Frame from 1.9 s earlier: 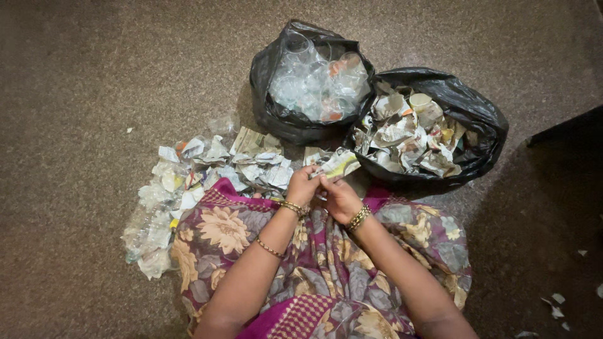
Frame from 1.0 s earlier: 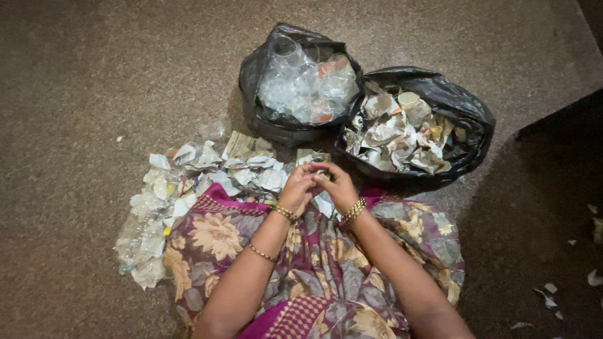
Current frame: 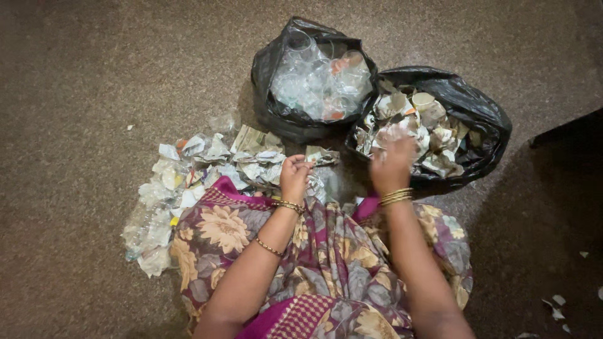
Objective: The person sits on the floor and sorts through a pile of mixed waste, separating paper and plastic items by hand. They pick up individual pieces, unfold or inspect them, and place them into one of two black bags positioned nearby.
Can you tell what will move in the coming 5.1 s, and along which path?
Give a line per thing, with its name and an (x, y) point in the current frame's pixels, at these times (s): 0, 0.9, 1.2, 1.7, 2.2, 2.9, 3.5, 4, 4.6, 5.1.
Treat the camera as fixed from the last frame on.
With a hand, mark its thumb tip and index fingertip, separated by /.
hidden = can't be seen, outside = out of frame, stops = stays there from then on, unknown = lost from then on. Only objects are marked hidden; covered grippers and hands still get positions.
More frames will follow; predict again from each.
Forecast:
small white newspaper scrap: (322, 155) (323, 165) (333, 174) (328, 162) (336, 172) (330, 162) (330, 166) (331, 167) (335, 174) (333, 177)
left hand: (307, 166)/(302, 158) (305, 160)/(301, 155) (327, 176)/(327, 170) (321, 173)/(319, 168) (331, 180)/(329, 174) (323, 176)/(321, 169) (323, 181)/(319, 168) (321, 179)/(319, 169) (320, 182)/(325, 175) (307, 171)/(301, 161)
right hand: (371, 154)/(378, 138) (335, 174)/(340, 166) (343, 177)/(345, 162) (328, 178)/(325, 178) (348, 165)/(348, 160) (326, 176)/(319, 176) (352, 161)/(347, 155) (327, 177)/(322, 178) (349, 163)/(348, 155) (332, 169)/(329, 168)

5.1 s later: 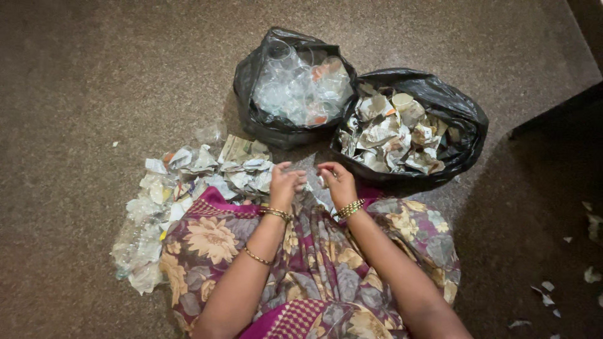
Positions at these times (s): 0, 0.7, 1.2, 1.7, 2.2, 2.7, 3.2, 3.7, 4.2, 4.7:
long newspaper scrap with yellow corner: hidden hidden hidden (324, 171) (319, 164) (335, 159) (326, 162) (329, 170) (327, 165) (323, 160)
left hand: (297, 175)/(291, 164) (294, 173)/(289, 163) (295, 172)/(290, 163) (299, 172)/(292, 164) (309, 171)/(307, 170) (310, 172)/(302, 160) (310, 171)/(311, 167) (319, 182)/(315, 174) (313, 177)/(307, 169) (312, 176)/(309, 168)
right hand: (321, 171)/(318, 170) (396, 129)/(412, 120) (309, 203)/(316, 187) (325, 180)/(325, 173) (336, 162)/(337, 156) (335, 166)/(330, 163) (326, 169)/(323, 158) (327, 170)/(327, 162) (366, 150)/(358, 147) (315, 177)/(306, 170)

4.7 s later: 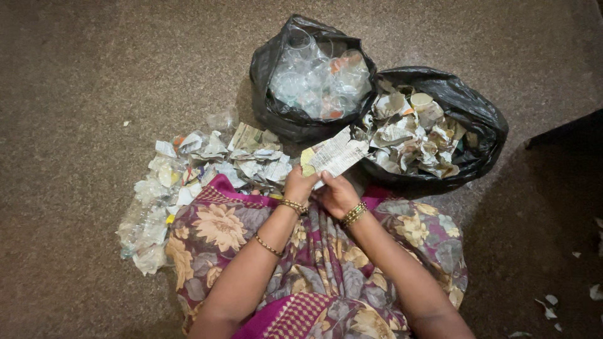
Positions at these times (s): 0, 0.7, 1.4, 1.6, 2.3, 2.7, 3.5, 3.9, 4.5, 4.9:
long newspaper scrap with yellow corner: (334, 156) (343, 171) (330, 171) (342, 167) hidden hidden hidden hidden hidden hidden
left hand: (321, 172)/(318, 164) (319, 182)/(324, 177) (315, 170)/(317, 158) (308, 163)/(310, 158) (306, 160)/(307, 159) (303, 158)/(304, 157) (323, 172)/(316, 159) (319, 169)/(313, 159) (326, 174)/(318, 154) (317, 162)/(319, 162)
right hand: (325, 173)/(317, 166) (359, 155)/(357, 148) (323, 176)/(328, 172) (336, 166)/(336, 162) (419, 121)/(434, 117) (385, 147)/(387, 136) (331, 180)/(330, 170) (316, 204)/(312, 197) (330, 179)/(323, 167) (337, 172)/(338, 166)

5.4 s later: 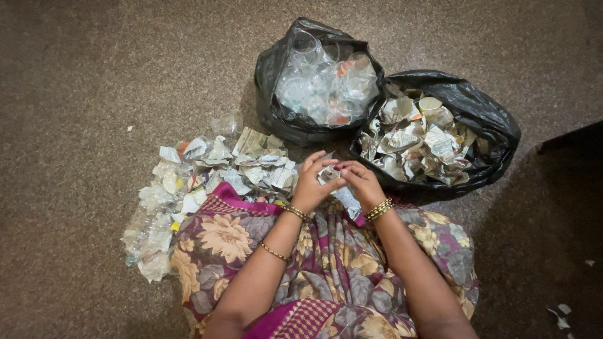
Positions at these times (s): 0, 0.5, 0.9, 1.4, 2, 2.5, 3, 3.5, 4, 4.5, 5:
crumpled off-white paper scrap: (329, 174) (336, 174) (337, 170) (327, 155) (319, 168) (331, 164) (343, 172) (330, 160) (333, 162) (333, 169) (334, 169)
left hand: (338, 179)/(333, 163) (334, 178)/(330, 171) (327, 175)/(326, 169) (319, 168)/(315, 170) (315, 166)/(312, 168) (321, 172)/(320, 174) (333, 182)/(331, 182) (322, 173)/(321, 169) (325, 178)/(322, 170) (326, 181)/(324, 173) (320, 175)/(319, 173)
right hand: (344, 173)/(340, 176) (349, 165)/(347, 168) (354, 162)/(352, 164) (337, 172)/(341, 156) (328, 182)/(328, 183) (345, 166)/(342, 164) (341, 169)/(341, 165) (374, 152)/(367, 152) (329, 172)/(324, 177) (360, 158)/(353, 155) (326, 177)/(325, 170)

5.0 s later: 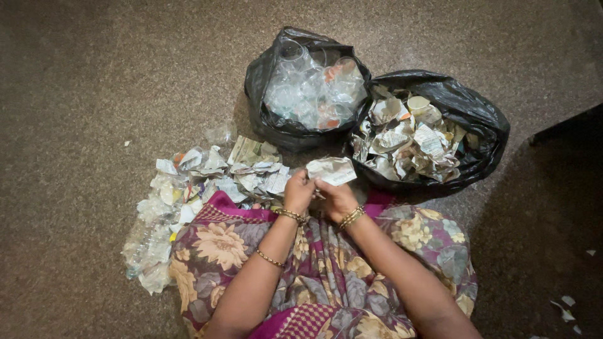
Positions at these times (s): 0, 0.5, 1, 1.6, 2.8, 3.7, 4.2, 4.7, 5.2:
white printed newspaper piece with brown back: hidden hidden hidden hidden hidden (308, 165) (324, 175) (340, 179) (318, 174)
left hand: (317, 177)/(317, 176) (325, 183)/(322, 183) (322, 184)/(320, 182) (298, 172)/(296, 161) (292, 176)/(291, 159) (302, 158)/(301, 147) (324, 175)/(318, 161) (330, 180)/(324, 171) (309, 159)/(308, 164)
right hand: (322, 179)/(322, 172) (334, 171)/(337, 165) (340, 171)/(338, 161) (340, 166)/(341, 165) (409, 134)/(425, 122) (336, 189)/(334, 180) (339, 169)/(338, 168) (358, 159)/(355, 160) (331, 179)/(330, 168)

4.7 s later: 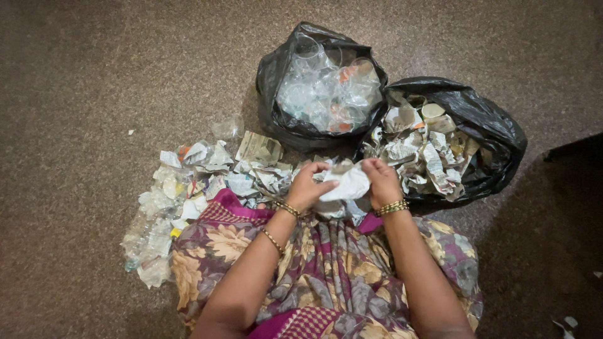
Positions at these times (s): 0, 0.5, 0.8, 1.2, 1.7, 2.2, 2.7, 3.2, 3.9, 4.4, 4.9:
white printed newspaper piece with brown back: (345, 184) (324, 177) (327, 174) (333, 168) (334, 181) (339, 173) (344, 179) (347, 182) (333, 168) (333, 172) (332, 176)
left hand: (335, 184)/(329, 175) (315, 162)/(313, 166) (314, 161)/(311, 168) (309, 160)/(308, 165) (327, 176)/(320, 168) (325, 178)/(324, 175) (328, 185)/(329, 179) (336, 191)/(334, 186) (328, 188)/(327, 168) (328, 190)/(324, 170) (324, 181)/(322, 176)
right hand: (365, 164)/(361, 165) (337, 184)/(336, 172) (330, 183)/(327, 174) (349, 176)/(347, 165) (352, 177)/(344, 171) (358, 161)/(357, 158) (331, 183)/(329, 177) (373, 158)/(381, 163) (329, 182)/(325, 175) (350, 165)/(344, 161) (338, 175)/(344, 161)

